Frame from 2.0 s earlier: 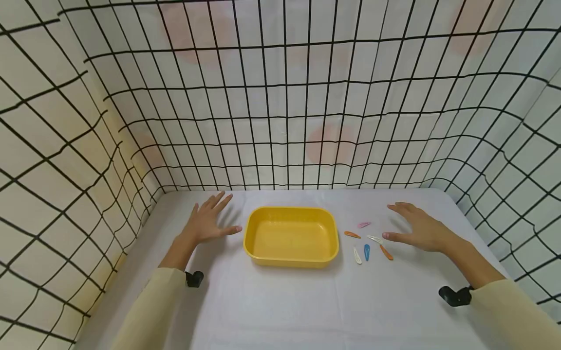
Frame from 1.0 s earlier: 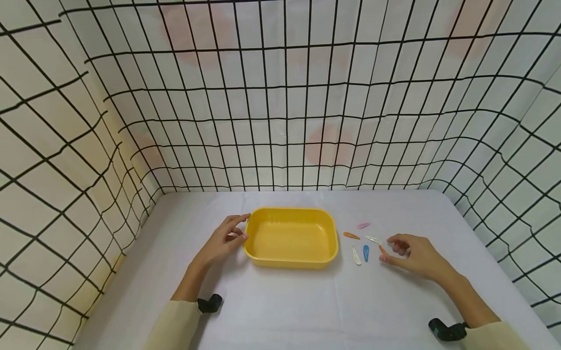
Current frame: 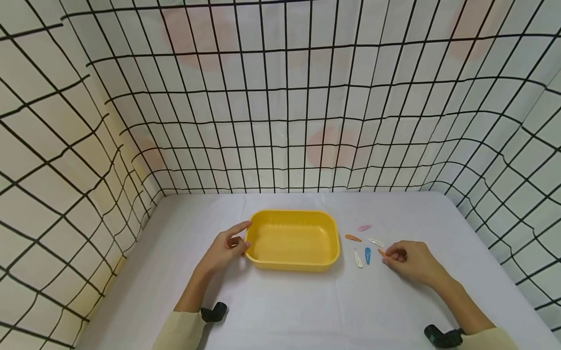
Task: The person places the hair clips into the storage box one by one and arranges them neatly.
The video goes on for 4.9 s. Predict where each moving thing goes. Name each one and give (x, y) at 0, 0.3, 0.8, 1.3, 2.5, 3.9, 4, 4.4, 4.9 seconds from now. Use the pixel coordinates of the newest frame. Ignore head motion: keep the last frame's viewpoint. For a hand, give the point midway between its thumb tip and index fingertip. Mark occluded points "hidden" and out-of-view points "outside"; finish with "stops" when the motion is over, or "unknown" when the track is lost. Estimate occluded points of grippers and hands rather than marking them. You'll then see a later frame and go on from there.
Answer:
orange hair clip: (383, 254) (384, 252) (383, 244) (365, 237) (292, 230) (258, 244) stops
right hand: (388, 258) (389, 257) (388, 247) (369, 233) (295, 227) (264, 242) (265, 242) (270, 237) (293, 230)

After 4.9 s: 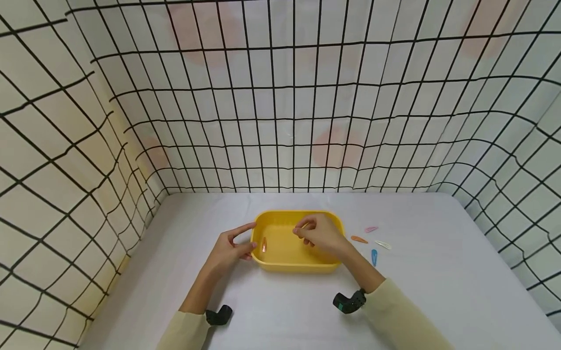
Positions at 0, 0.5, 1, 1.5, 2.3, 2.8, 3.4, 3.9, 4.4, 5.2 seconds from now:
white hair clip: (383, 244) (383, 244) (383, 244) (383, 244) (379, 244) (383, 243) (383, 238) (374, 231) (353, 227) (310, 227)
right hand: (298, 231) (332, 227) (363, 233) (382, 241) (386, 242) (386, 244) (385, 235) (375, 228) (356, 224) (314, 226)

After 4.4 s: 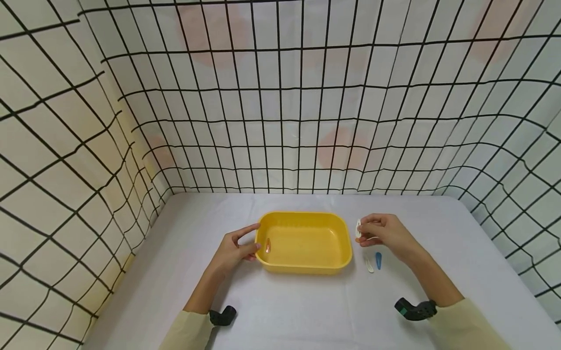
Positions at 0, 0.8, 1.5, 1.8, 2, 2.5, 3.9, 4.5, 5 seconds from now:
white hair clip: (359, 229) (315, 228) (286, 240) (283, 239) (278, 242) (275, 245) stops
right hand: (361, 227) (318, 227) (289, 239) (286, 239) (281, 241) (279, 244) (316, 226) (353, 223) (373, 227)

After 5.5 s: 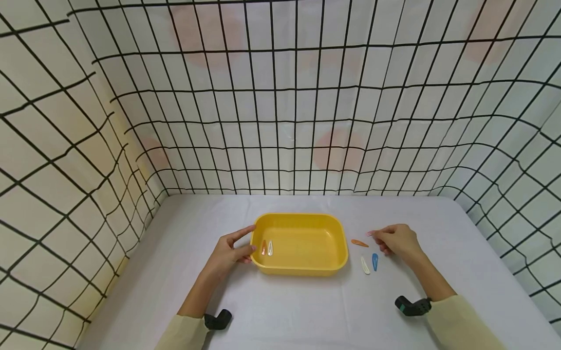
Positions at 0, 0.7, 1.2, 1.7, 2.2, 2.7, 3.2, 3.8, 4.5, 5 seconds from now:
pink hair clip: (371, 233) (371, 231) (373, 231) (374, 232) (368, 234) (352, 232) (328, 233) (299, 238) (283, 245) (279, 246)
right hand: (377, 235) (373, 232) (375, 231) (377, 230) (370, 228) (353, 228) (330, 231) (302, 236) (287, 243) (283, 246)

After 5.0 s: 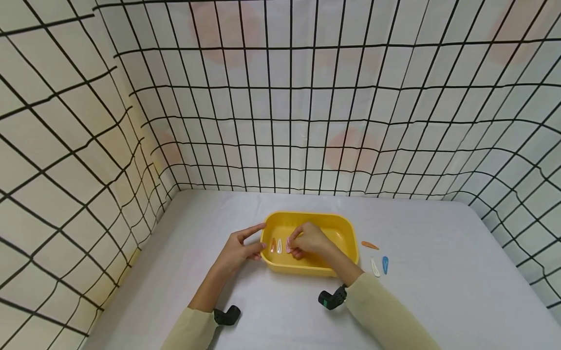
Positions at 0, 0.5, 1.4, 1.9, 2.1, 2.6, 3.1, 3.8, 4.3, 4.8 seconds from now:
right hand: (293, 245) (292, 245) (308, 238) (328, 230) (341, 229) (369, 239) (376, 255) (375, 268) (379, 268) (378, 264)

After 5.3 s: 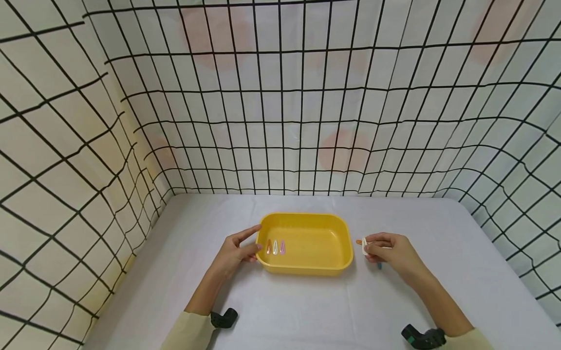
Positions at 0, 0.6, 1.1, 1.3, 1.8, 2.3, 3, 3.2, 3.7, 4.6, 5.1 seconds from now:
white hair clip: (365, 246) (350, 233) (326, 227) (319, 226) (303, 229) (294, 237) (290, 245) stops
right hand: (369, 242) (354, 229) (331, 225) (324, 224) (308, 228) (298, 235) (294, 245) (294, 246) (294, 248) (313, 234) (330, 226)

